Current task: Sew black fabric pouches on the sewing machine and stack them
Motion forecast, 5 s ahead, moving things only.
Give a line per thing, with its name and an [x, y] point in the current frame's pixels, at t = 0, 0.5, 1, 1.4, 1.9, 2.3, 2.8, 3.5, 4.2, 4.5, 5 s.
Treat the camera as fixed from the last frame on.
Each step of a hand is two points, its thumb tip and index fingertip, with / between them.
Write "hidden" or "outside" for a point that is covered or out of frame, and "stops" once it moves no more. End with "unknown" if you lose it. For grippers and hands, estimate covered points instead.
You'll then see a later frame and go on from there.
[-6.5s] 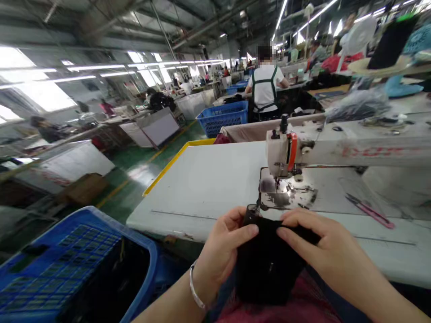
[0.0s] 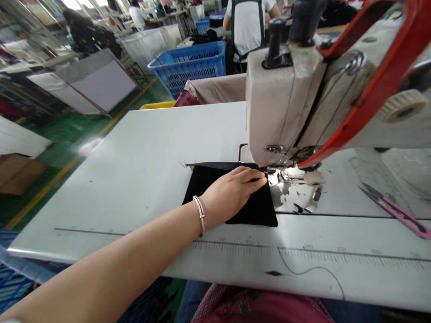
black fabric zipper pouch: [230, 194] [229, 193] [230, 189] [230, 186] [229, 192] [228, 189] [228, 190] [228, 189] [230, 189] [228, 190] [227, 183]
left hand: [252, 190]/[269, 184] [250, 189]/[269, 185] [260, 223]/[269, 191] [236, 210]/[270, 186] [256, 218]/[269, 188] [257, 214]/[270, 187] [256, 215]/[270, 188] [257, 219]/[270, 187] [249, 193]/[263, 194] [256, 205]/[270, 191] [262, 197]/[274, 191]

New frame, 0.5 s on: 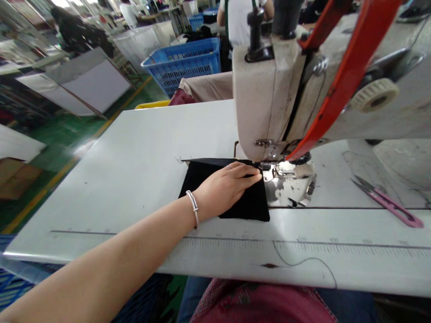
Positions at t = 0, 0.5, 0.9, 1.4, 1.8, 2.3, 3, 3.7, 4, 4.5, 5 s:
black fabric zipper pouch: [224, 189] [225, 185] [225, 182] [224, 188] [224, 186] [224, 187] [223, 186] [225, 185] [224, 186] [222, 180] [223, 174]
left hand: [246, 185]/[264, 180] [255, 217]/[263, 186] [231, 206]/[264, 181] [251, 213]/[264, 183] [252, 209]/[265, 182] [252, 210]/[265, 183] [252, 214]/[265, 182] [243, 189]/[258, 189] [251, 200]/[265, 186] [258, 193]/[268, 186] [261, 196]/[266, 196]

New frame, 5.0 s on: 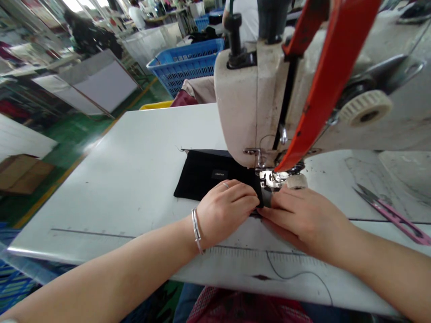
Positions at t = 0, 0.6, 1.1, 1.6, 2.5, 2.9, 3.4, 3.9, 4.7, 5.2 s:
black fabric zipper pouch: [218, 179] [221, 179] [220, 178] [218, 175] [219, 155] [205, 189] [221, 228] [223, 221] [213, 212] [229, 230]
left hand: [256, 203]/[261, 204] [252, 206]/[261, 209] [254, 204]/[259, 207] [246, 205]/[259, 209] [244, 174]/[255, 179] [249, 184]/[254, 188] [243, 199]/[259, 188] [239, 288]/[253, 248] [195, 181]/[186, 210] [248, 302]/[260, 280]
right hand: [268, 218]/[261, 214] [274, 220]/[266, 217] [272, 221]/[265, 219] [272, 219]/[260, 210] [269, 199]/[263, 189] [271, 201]/[265, 194] [272, 213]/[257, 205] [286, 269]/[269, 268] [241, 207]/[255, 194] [258, 313]/[263, 302]

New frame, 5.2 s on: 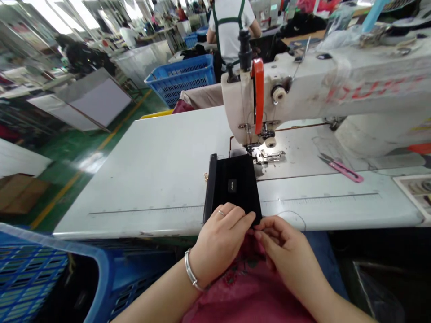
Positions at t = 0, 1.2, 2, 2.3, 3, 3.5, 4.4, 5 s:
black fabric zipper pouch: [232, 190] [234, 192] [233, 191] [233, 191] [232, 190] [231, 181] [230, 159] [230, 159]
left hand: [249, 227]/[256, 218] [252, 228]/[263, 224] [213, 199]/[210, 185] [225, 184]/[217, 171] [254, 198]/[260, 185] [252, 187]/[257, 174] [247, 182]/[252, 181] [250, 183]/[254, 183]
right hand: [255, 233]/[260, 234] [261, 230]/[256, 235] [274, 233]/[258, 225] [277, 233]/[260, 227] [267, 229]/[258, 230] unknown

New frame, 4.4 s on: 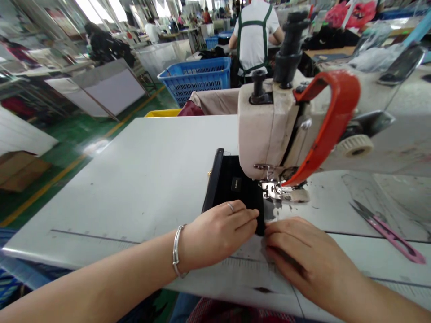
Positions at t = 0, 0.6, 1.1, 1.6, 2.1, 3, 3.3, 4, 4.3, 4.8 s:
black fabric zipper pouch: [235, 191] [235, 191] [235, 186] [236, 186] [235, 177] [234, 160] [233, 162] [230, 159] [221, 221] [229, 226]
left hand: [255, 232]/[261, 227] [258, 233]/[263, 229] [257, 223]/[263, 226] [257, 227]/[263, 230] [253, 213]/[262, 218] [253, 184]/[257, 189] [253, 186]/[259, 191] [247, 182]/[252, 183] [240, 202]/[238, 196] [246, 209]/[261, 203]
right hand: [273, 248]/[264, 247] [270, 252]/[256, 244] [274, 245]/[262, 239] [279, 241]/[264, 232] [272, 226]/[261, 217] [272, 208]/[264, 198] [271, 208]/[263, 198] [270, 210]/[263, 199] [273, 215]/[263, 208] [282, 219]/[268, 217]

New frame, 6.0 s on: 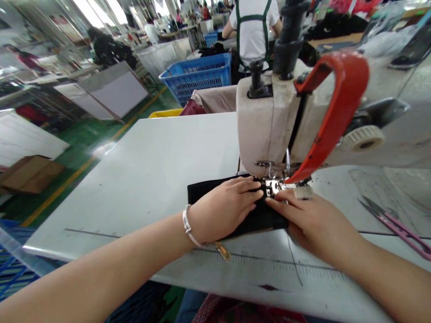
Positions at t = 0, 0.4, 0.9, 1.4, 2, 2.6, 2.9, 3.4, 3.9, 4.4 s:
black fabric zipper pouch: [232, 209] [230, 207] [230, 205] [229, 196] [230, 175] [231, 176] [229, 177] [228, 179] [228, 176] [228, 173]
left hand: [256, 208]/[267, 198] [268, 234]/[271, 218] [260, 228]/[265, 219] [261, 219]/[268, 208] [255, 202]/[261, 193] [265, 201]/[263, 197] [260, 201]/[265, 203] [261, 202]/[267, 203] [263, 196]/[267, 198] [262, 190]/[264, 194]
right hand: [293, 215]/[269, 203] [289, 215]/[272, 211] [287, 216]/[269, 211] [284, 217]/[267, 203] [289, 200]/[284, 193] [276, 205]/[273, 200] [276, 207]/[272, 204] [275, 208]/[271, 206] [276, 202]/[273, 200] [279, 197]/[272, 197]

